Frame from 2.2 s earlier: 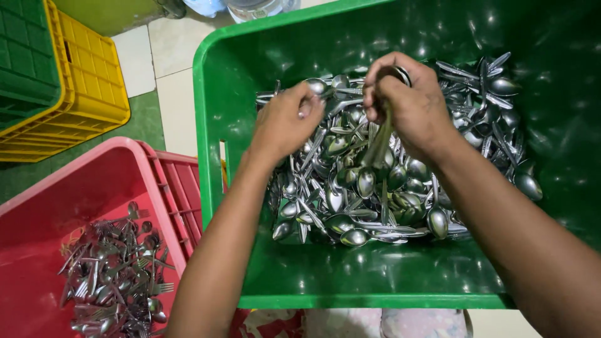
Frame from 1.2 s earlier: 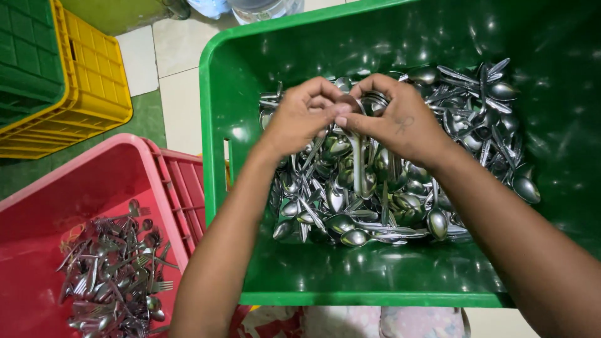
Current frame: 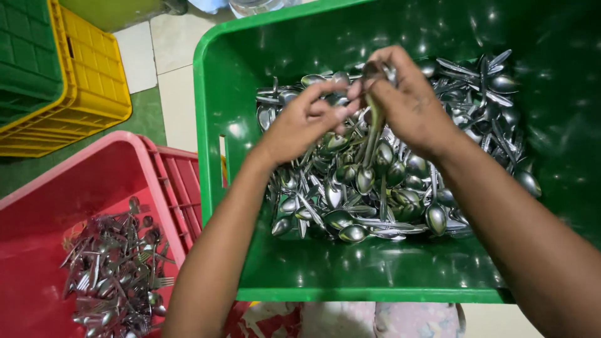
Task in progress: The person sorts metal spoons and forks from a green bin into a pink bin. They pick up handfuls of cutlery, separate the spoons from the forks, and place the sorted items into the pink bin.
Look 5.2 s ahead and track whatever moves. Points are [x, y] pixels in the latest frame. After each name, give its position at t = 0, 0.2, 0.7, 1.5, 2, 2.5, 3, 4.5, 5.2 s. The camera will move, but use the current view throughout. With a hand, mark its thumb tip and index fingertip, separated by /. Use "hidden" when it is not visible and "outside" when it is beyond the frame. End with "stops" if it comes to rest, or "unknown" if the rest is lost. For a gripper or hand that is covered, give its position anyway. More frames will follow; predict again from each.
stack of metal soup spoons: [376, 105] [386, 110] [375, 104] [351, 117] [380, 84] [386, 106] [384, 98] [381, 102] [383, 120]
left hand: [344, 113]/[346, 85] [284, 145]/[288, 137] [289, 149]/[272, 106] [317, 94]/[333, 114] [333, 104]/[366, 116] [316, 103]/[324, 87] [323, 97]/[345, 135] [257, 121]/[267, 112] [325, 122]/[320, 112]
right hand: [369, 73]/[363, 71] [378, 89]/[363, 69] [358, 106]/[338, 91] [337, 113]/[331, 101] [359, 80]/[359, 61] [375, 70]/[377, 59] [379, 67]/[388, 51] [361, 105]/[362, 86] [379, 124]/[357, 98]

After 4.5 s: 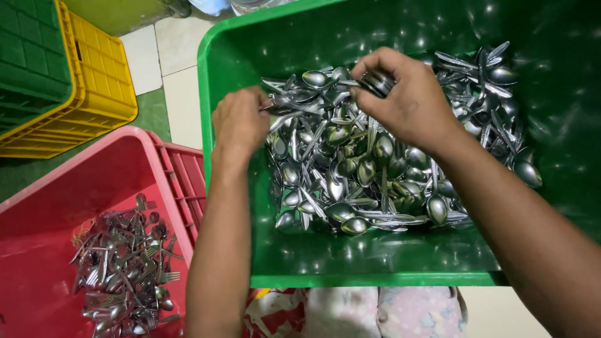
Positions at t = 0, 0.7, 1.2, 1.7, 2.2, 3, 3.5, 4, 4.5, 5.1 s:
stack of metal soup spoons: [376, 94] [379, 112] [376, 125] [378, 113] [378, 106] [383, 72] [424, 52] [401, 85] [375, 109] [385, 96]
left hand: [255, 116]/[264, 107] [321, 115]/[316, 106] [346, 91]/[336, 92] [285, 120]/[271, 91] [292, 92]/[293, 90] [352, 105]/[364, 127] [298, 111]/[296, 97] [303, 111]/[304, 111] [320, 101]/[320, 97] [301, 97]/[303, 91]
right hand: [356, 97]/[357, 78] [374, 116]/[352, 90] [352, 130]/[340, 99] [346, 104]/[347, 99] [346, 99]/[355, 90] [375, 66]/[377, 37] [448, 23]/[450, 1] [367, 78]/[375, 66] [347, 112]/[345, 99] [358, 97]/[355, 82]

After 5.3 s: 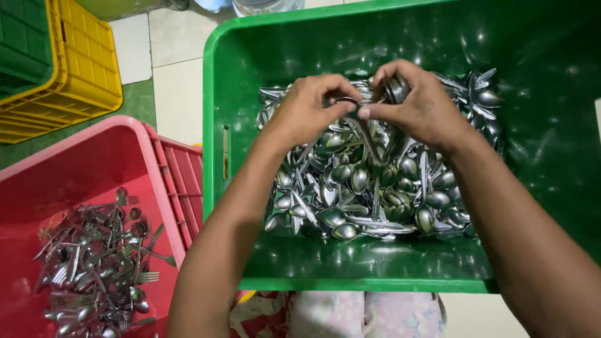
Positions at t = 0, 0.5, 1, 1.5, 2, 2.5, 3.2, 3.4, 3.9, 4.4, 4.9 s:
stack of metal soup spoons: [396, 103] [406, 104] [403, 97] [422, 82] [419, 96] [417, 93] [404, 95] [402, 93] [393, 101] [411, 106] [361, 113]
left hand: [348, 109]/[357, 103] [285, 105]/[285, 74] [305, 81]/[301, 83] [315, 90]/[314, 91] [276, 131]/[275, 131] [287, 139]/[285, 131] [290, 140]/[284, 110] [283, 127]/[290, 114] [367, 117]/[374, 111] [278, 131]/[274, 133] [344, 106]/[350, 77]
right hand: [364, 116]/[374, 87] [400, 101]/[384, 54] [366, 97]/[389, 87] [427, 63]/[441, 34] [408, 64]/[410, 47] [396, 72]/[398, 52] [378, 88]/[377, 66] [376, 91]/[374, 68] [369, 95]/[379, 76] [395, 78]/[397, 60] [351, 129]/[363, 95]

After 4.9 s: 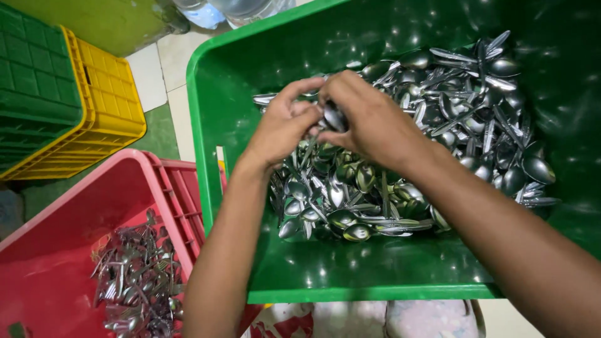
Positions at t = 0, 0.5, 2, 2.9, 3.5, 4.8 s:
stack of metal soup spoons: [334, 120] [358, 121] [360, 127] [361, 129] [392, 113] [358, 252]
left hand: [319, 114]/[323, 85] [278, 139]/[272, 137] [334, 96]/[335, 111] [337, 100]/[346, 98] [290, 130]/[323, 111] [365, 280]/[354, 244]
right hand: [325, 138]/[327, 104] [348, 108]/[338, 81] [337, 108]/[341, 83] [338, 109]/[341, 90] [411, 77]/[416, 63] [332, 230]/[338, 209]

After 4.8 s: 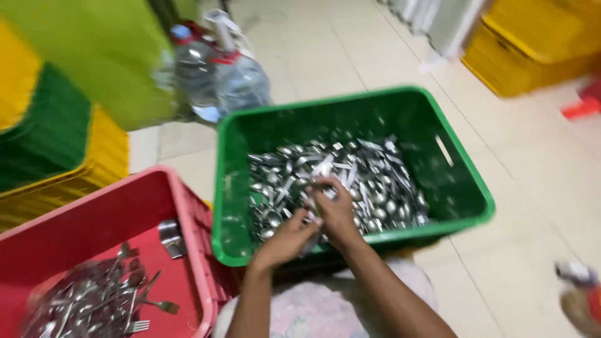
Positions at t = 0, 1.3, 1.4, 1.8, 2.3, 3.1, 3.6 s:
stack of metal soup spoons: [317, 214] [320, 216] [324, 214] [330, 212] [323, 205] [296, 200] [274, 208]
left hand: [321, 226]/[315, 222] [315, 239]/[309, 239] [323, 241]/[315, 241] [318, 212]/[323, 220] [309, 216]/[317, 230] [283, 211]/[284, 221] [247, 199]/[250, 214]
right hand: [304, 195]/[307, 185] [307, 196]/[311, 183] [317, 194]/[321, 185] [347, 175]/[346, 180] [328, 179]/[333, 175] [312, 171]/[308, 172] [278, 211]/[291, 192]

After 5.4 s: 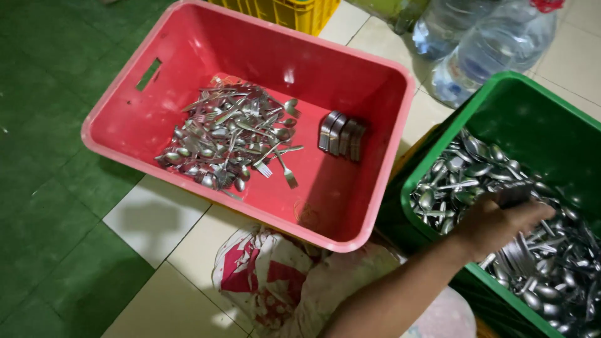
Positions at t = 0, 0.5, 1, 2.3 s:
stack of metal soup spoons: [514, 225] hidden hidden [467, 209]
left hand: [540, 208]/[541, 223] [579, 255]/[568, 268] [534, 202]/[502, 228] [297, 192]/[295, 195]

